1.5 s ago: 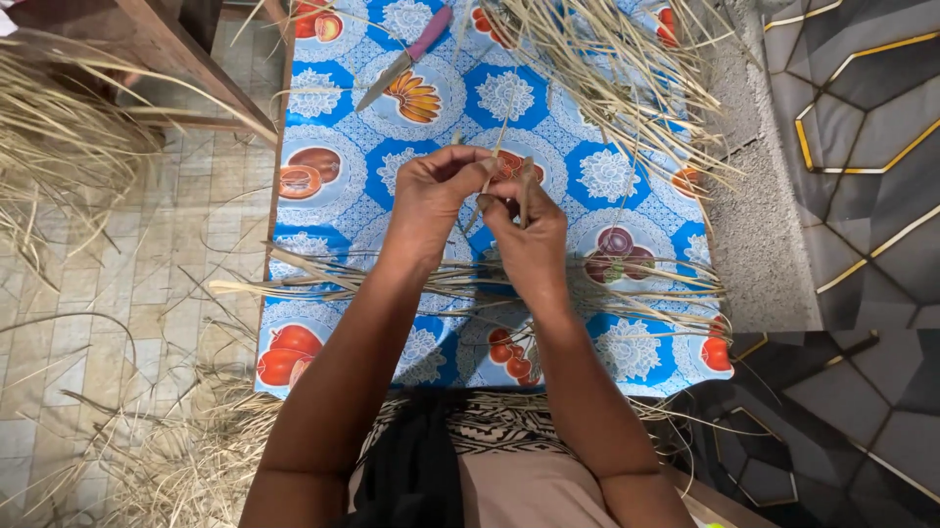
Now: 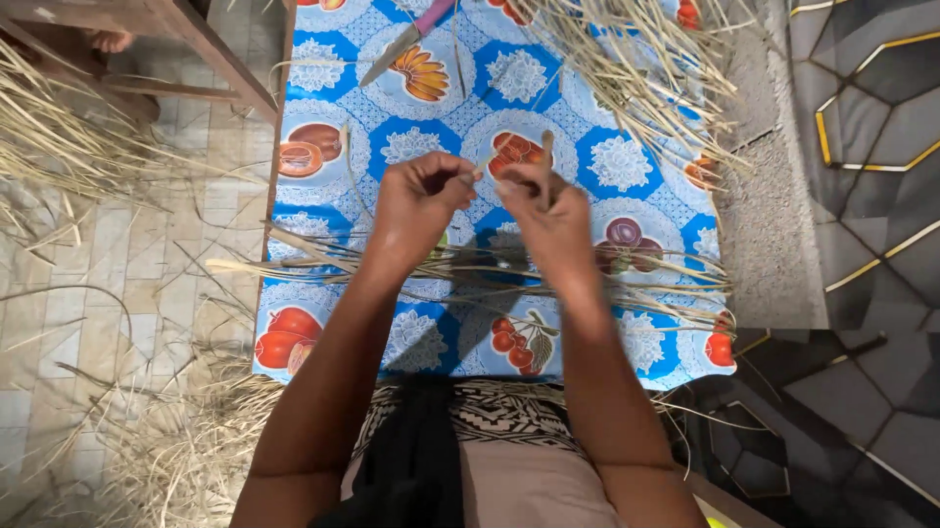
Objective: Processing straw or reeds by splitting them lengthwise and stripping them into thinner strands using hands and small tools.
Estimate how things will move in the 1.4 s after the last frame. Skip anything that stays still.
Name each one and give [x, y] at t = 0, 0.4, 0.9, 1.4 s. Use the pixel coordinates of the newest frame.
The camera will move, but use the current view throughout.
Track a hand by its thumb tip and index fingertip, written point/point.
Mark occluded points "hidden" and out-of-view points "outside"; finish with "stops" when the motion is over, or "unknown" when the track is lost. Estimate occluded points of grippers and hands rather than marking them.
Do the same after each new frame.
flat wooden splitting stick: [545, 179] [538, 215] [532, 223] [536, 214]
thin straw strand: [482, 176] [496, 180] [504, 190] [505, 194]
left hand: [470, 179]/[480, 174] [481, 180]/[497, 177] [486, 195]/[504, 196] [483, 202]/[503, 206]
right hand: [500, 178]/[496, 175] [506, 172]/[503, 185] [520, 172]/[520, 180] [527, 168]/[524, 173]

